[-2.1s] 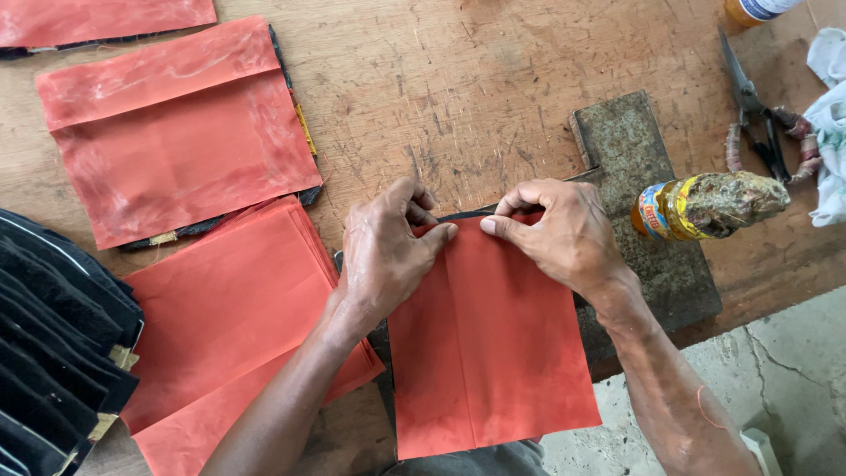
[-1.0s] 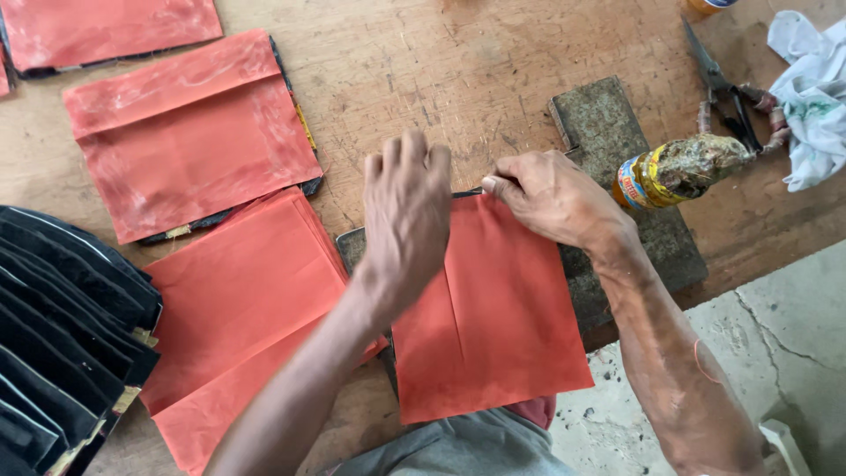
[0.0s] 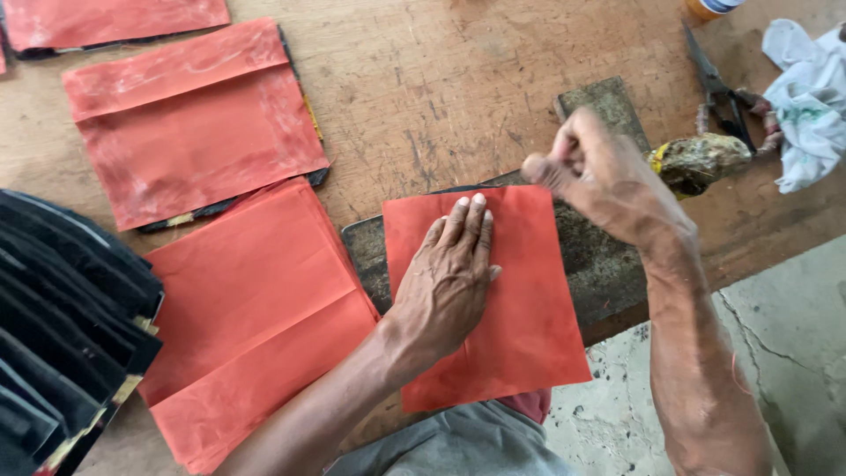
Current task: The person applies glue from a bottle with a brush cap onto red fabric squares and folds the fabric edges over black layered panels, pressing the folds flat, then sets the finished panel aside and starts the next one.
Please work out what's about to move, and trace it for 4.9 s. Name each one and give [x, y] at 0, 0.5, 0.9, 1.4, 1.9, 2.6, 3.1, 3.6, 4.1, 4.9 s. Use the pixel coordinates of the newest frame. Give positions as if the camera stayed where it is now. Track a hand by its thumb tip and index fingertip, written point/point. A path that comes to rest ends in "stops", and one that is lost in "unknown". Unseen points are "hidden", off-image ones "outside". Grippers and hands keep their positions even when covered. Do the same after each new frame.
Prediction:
red fabric square glued to black layered panel: [482, 299] [477, 293] [482, 286] [480, 279] [485, 272] [480, 265] [490, 274] [488, 264] [484, 279] [482, 305]
left hand: [491, 270]/[482, 216] [406, 326]/[388, 299] [408, 415]/[404, 397] [408, 380]/[390, 343] [420, 380]/[401, 338] [410, 366]/[417, 337] [417, 370]/[425, 352] [428, 387]/[426, 310] [460, 391]/[436, 325] [405, 396]/[424, 366]
right hand: [523, 170]/[557, 159] [528, 199]/[552, 167] [539, 185]/[553, 169] [539, 195]/[558, 173] [466, 334]/[490, 260] [496, 325]/[502, 279] [553, 196]/[568, 162] [498, 321]/[468, 256] [555, 184]/[576, 147] [529, 202]/[545, 180]

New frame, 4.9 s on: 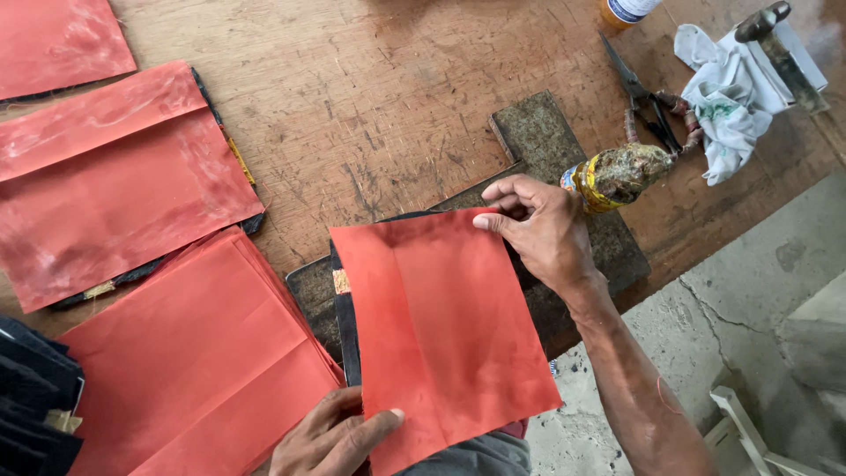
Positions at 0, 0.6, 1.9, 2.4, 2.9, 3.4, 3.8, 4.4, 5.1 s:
red fabric square glued to black layered panel: [442, 331] [446, 334] [434, 309] [419, 314] [423, 309] [429, 285] [431, 284] [428, 303] [435, 332]
left hand: [372, 439]/[387, 404] [373, 440]/[386, 408] [380, 427]/[404, 356] [369, 414]/[277, 344] [386, 397]/[299, 339] [397, 393]/[328, 336] [392, 408]/[390, 354] [406, 437]/[404, 376] [400, 451]/[417, 394]
right hand: [476, 219]/[489, 196] [476, 225]/[488, 195] [473, 215]/[487, 188] [477, 215]/[488, 191] [489, 217]/[501, 190] [373, 403]/[360, 360] [439, 371]/[442, 336] [480, 384]/[467, 354] [471, 224]/[477, 206]

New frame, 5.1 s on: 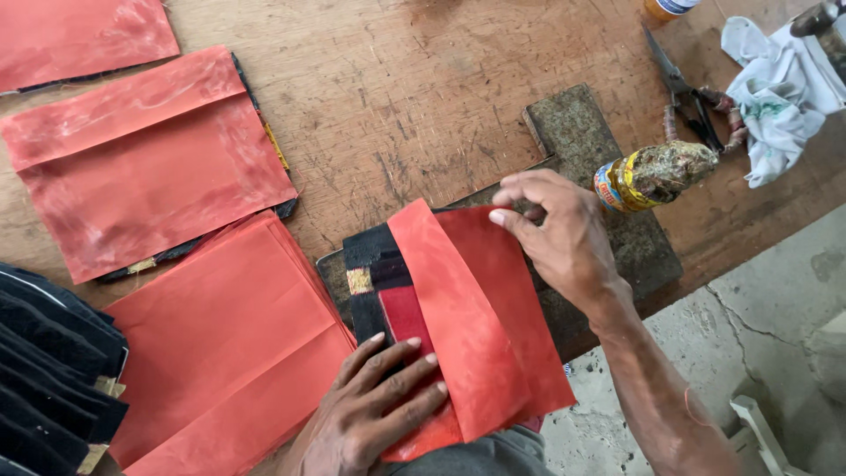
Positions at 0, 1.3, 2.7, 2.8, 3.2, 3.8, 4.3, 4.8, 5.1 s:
left hand: [420, 439]/[440, 385] [415, 436]/[419, 414] [350, 416]/[358, 375] [334, 434]/[346, 395] [374, 428]/[363, 387] [373, 394]/[364, 360] [383, 405]/[373, 393] [380, 414]/[371, 399] [377, 418]/[370, 407]
right hand: [500, 218]/[507, 200] [486, 221]/[499, 187] [491, 219]/[498, 184] [492, 215]/[498, 182] [494, 217]/[502, 181] [496, 213]/[503, 180] [494, 218]/[501, 180] [492, 221]/[496, 188] [491, 221]/[491, 191]

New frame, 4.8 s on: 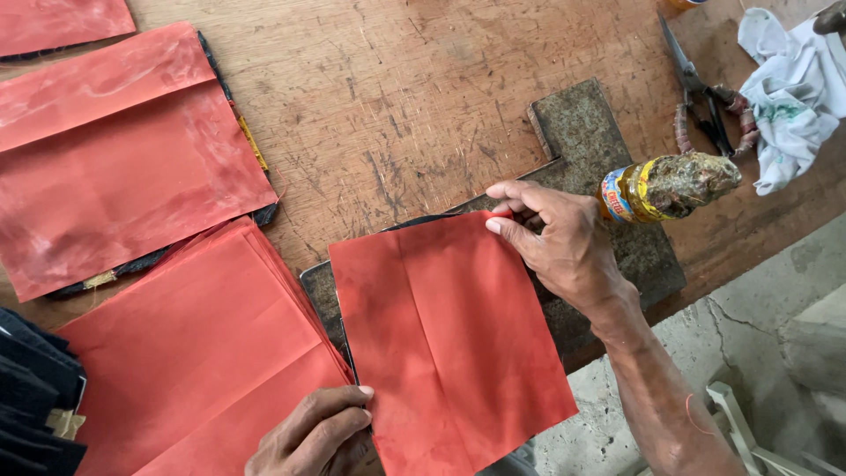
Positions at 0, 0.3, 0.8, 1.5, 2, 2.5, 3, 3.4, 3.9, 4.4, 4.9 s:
red fabric square glued to black layered panel: [449, 344] [451, 346] [448, 337] [444, 337] [446, 338] [452, 336] [449, 339] [454, 338] [442, 321] [452, 353] [449, 363]
left hand: [368, 427]/[359, 413] [366, 431]/[358, 421] [461, 355]/[456, 299] [469, 317]/[470, 261] [479, 317]/[477, 257] [478, 316]/[479, 257] [486, 313]/[487, 252] [496, 305]/[493, 237] [493, 281]/[493, 210] [504, 324]/[525, 253] outside/[438, 441]
right hand: [489, 224]/[495, 189] [488, 225]/[490, 193] [488, 227]/[491, 188] [491, 230]/[490, 188] [492, 223]/[512, 179] [501, 212]/[519, 176] [516, 194]/[516, 179] [534, 221]/[527, 211] [516, 253]/[523, 217] [562, 257]/[559, 245] [523, 265]/[527, 238]

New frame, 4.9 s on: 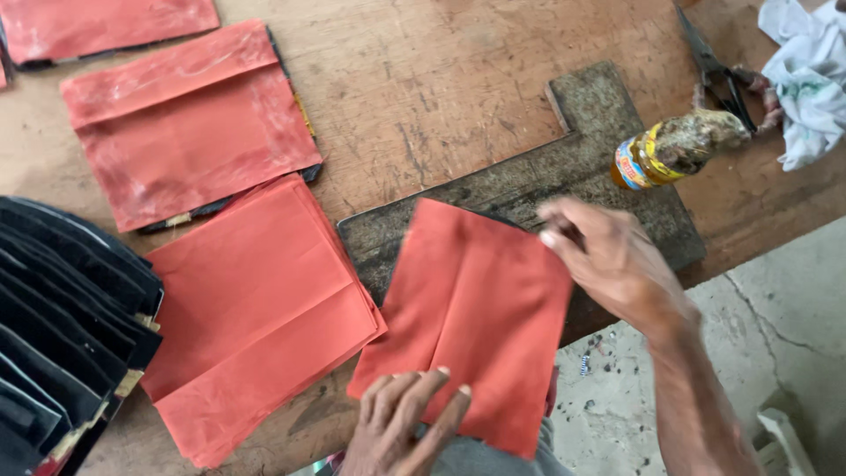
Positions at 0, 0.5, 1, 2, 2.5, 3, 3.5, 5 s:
red fabric square glued to black layered panel: [469, 324] [479, 323] [473, 287] [468, 285] [470, 297] [466, 288] [466, 291] [461, 278]
left hand: [431, 436]/[457, 398] [415, 416]/[429, 381] [376, 307]/[355, 252] [378, 313]/[390, 293] [397, 358]/[418, 325] [385, 358]/[399, 325] [339, 323]/[374, 297] [541, 247]/[536, 183]
right hand: [542, 233]/[545, 208] [482, 205]/[483, 181] [534, 190]/[534, 179] [530, 187]/[537, 146] [527, 185]/[538, 154] [517, 184]/[527, 162] [520, 184]/[530, 166] [571, 264]/[583, 230]

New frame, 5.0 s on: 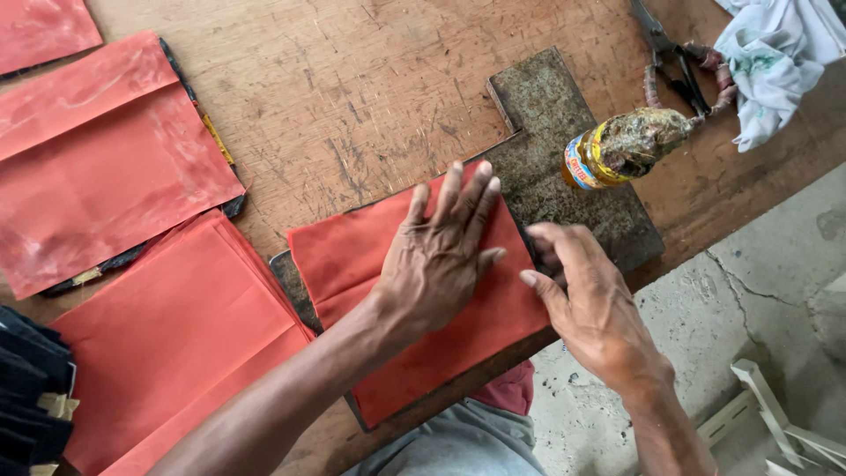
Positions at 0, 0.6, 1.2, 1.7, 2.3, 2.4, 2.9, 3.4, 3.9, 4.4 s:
red fabric square glued to black layered panel: [418, 291] [441, 311] [437, 307] [443, 305] [431, 314] stops
left hand: [498, 250]/[486, 183] [443, 279]/[433, 209] [397, 254]/[382, 192] [378, 199]/[383, 166] [340, 396]/[309, 327] [335, 374]/[299, 322] [492, 230]/[509, 197] [486, 250]/[486, 234] [495, 243]/[491, 230] [375, 408]/[382, 337]
right hand: [527, 269]/[538, 231] [445, 295]/[466, 216] [498, 254]/[508, 189] [582, 357]/[559, 341] [536, 225]/[535, 198] [525, 219]/[526, 197] [536, 229]/[541, 187] [518, 236]/[519, 202] [528, 222]/[522, 195] [493, 231]/[502, 210]

